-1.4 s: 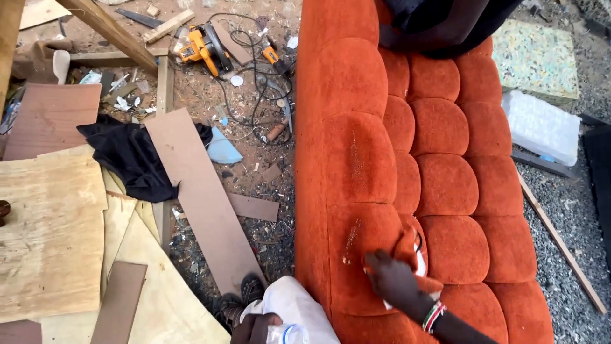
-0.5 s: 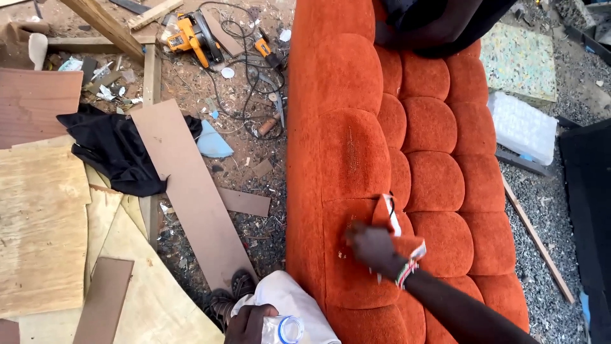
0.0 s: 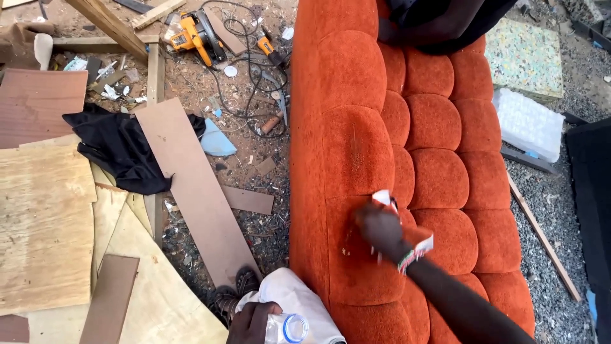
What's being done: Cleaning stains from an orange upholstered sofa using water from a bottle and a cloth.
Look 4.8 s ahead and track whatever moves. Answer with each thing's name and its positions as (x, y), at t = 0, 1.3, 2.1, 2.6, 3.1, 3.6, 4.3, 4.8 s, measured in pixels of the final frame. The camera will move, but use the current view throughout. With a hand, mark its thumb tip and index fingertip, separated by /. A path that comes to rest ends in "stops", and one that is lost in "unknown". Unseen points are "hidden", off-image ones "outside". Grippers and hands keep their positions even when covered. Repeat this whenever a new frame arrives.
orange and white cloth: (399, 229) (398, 222) (403, 219) (405, 219) (396, 238) (399, 248) (401, 240) (371, 303)
clear plastic water bottle: (282, 329) (278, 336) (275, 340) (288, 339) (291, 342) (289, 343) outside (297, 335)
left hand: (290, 324)/(280, 312) outside/(274, 315) (280, 338)/(271, 321) outside/(283, 320) outside/(285, 322) outside/(284, 321) outside/(279, 326) outside/(291, 318)
right hand: (360, 217)/(365, 216) (358, 221)/(357, 223) (373, 237)/(363, 233) (371, 238)/(364, 238) (347, 243)/(349, 245) (347, 246)/(350, 248) (355, 236)/(354, 235) (357, 266)/(346, 263)

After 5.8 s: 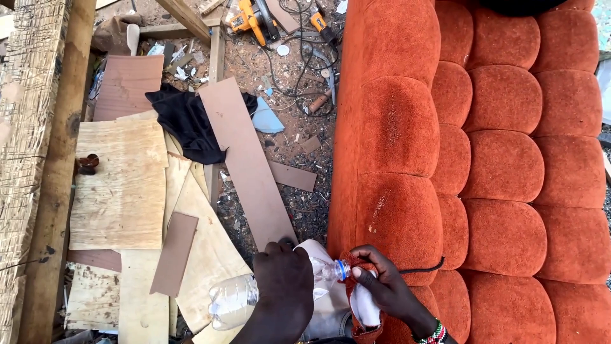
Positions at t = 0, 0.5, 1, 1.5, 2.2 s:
orange and white cloth: (363, 298) (360, 296) (437, 303) (436, 231) (429, 213)
clear plastic water bottle: (272, 290) (272, 278) (318, 294) (312, 300) (304, 300)
left hand: (296, 263)/(296, 258) (292, 261)/(292, 253) (321, 313)/(324, 276) (312, 319)/(313, 280) (305, 319)/(303, 279)
right hand: (355, 270)/(349, 258) (353, 266)/(347, 253) (406, 280)/(406, 271) (378, 221)/(380, 221) (383, 219)/(380, 212)

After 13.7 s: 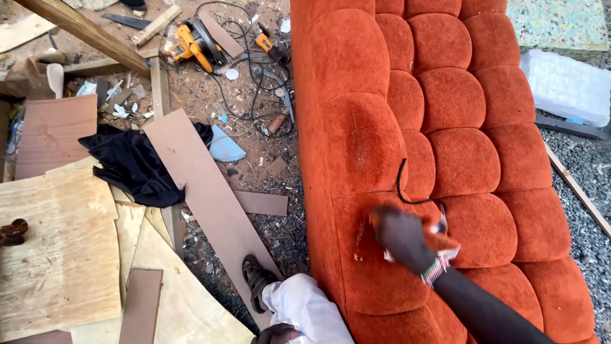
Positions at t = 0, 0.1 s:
right hand: (380, 219)/(378, 220) (372, 202)/(372, 202)

